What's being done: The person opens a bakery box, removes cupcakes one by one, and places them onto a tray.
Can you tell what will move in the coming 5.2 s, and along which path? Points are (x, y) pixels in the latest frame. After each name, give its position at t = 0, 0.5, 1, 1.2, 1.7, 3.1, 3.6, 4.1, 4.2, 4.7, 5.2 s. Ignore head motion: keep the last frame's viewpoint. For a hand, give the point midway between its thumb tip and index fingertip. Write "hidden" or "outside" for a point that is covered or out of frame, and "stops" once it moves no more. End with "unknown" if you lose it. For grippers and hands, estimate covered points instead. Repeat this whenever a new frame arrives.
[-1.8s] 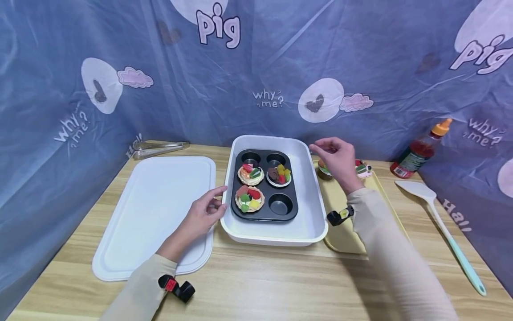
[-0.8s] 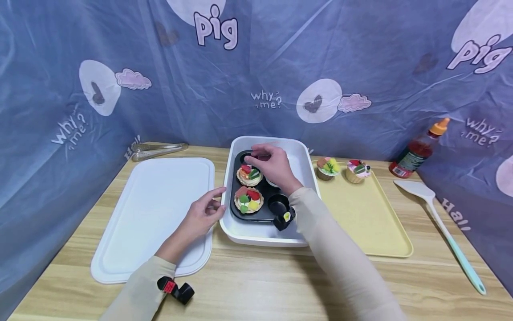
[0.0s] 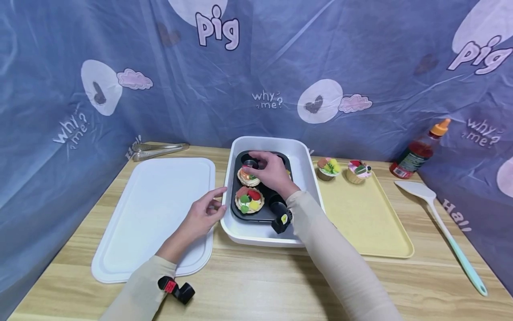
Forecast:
right hand: (249, 162) (249, 168) (248, 172) stops

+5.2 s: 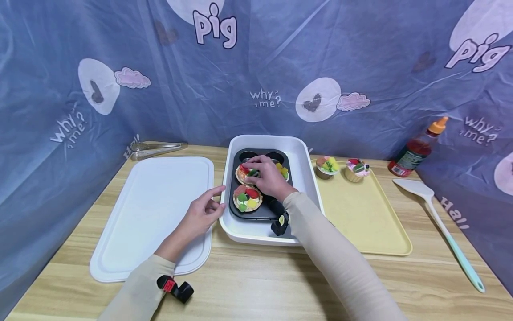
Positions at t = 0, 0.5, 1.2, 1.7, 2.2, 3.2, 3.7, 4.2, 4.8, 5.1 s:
peach-frosted cupcake with red and green toppings: (248, 174) (248, 174) (248, 170) (250, 167) (258, 164) (272, 159) (275, 160) (288, 155) (309, 153) (312, 156)
right hand: (247, 173) (248, 172) (250, 166) (251, 163) (260, 159) (276, 154) (279, 153) (294, 149) (316, 148) (319, 150)

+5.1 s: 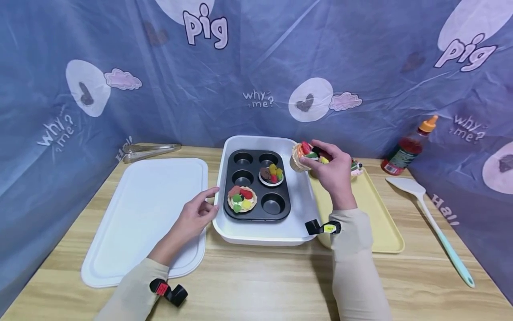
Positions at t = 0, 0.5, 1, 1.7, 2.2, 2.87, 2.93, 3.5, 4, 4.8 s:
peach-frosted cupcake with red and green toppings: (305, 156) (325, 167) (332, 176) (329, 188) stops
right hand: (312, 150) (331, 161) (340, 171) (336, 184) (333, 186) (335, 185) (335, 184) (342, 171) (319, 164) (274, 166)

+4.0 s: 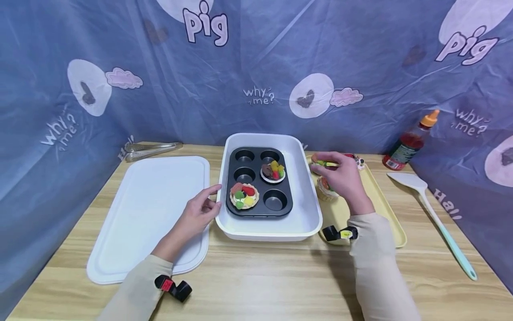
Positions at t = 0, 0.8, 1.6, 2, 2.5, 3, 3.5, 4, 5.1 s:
right hand: (320, 161) (275, 163) (274, 168) stops

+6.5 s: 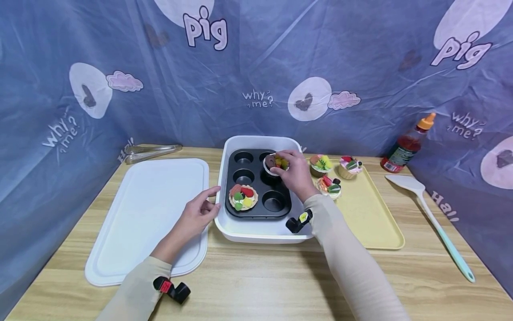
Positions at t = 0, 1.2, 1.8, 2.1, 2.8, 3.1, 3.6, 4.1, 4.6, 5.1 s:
chocolate cupcake with fruit toppings: (277, 164) (291, 165) (293, 166) (295, 165) (333, 160) (355, 162) (366, 172) (363, 182) (364, 187) (364, 188)
right hand: (278, 161) (293, 161) (295, 162) (297, 161) (338, 155) (361, 156) (373, 165) (369, 176) (369, 183) (370, 184)

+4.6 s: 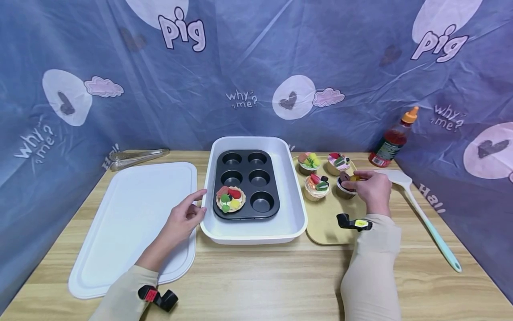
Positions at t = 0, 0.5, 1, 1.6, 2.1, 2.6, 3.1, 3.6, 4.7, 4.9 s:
right hand: (356, 179) (357, 180) (358, 179) (354, 170) (317, 162) (263, 170) (234, 188) (231, 193) (232, 200) (232, 200)

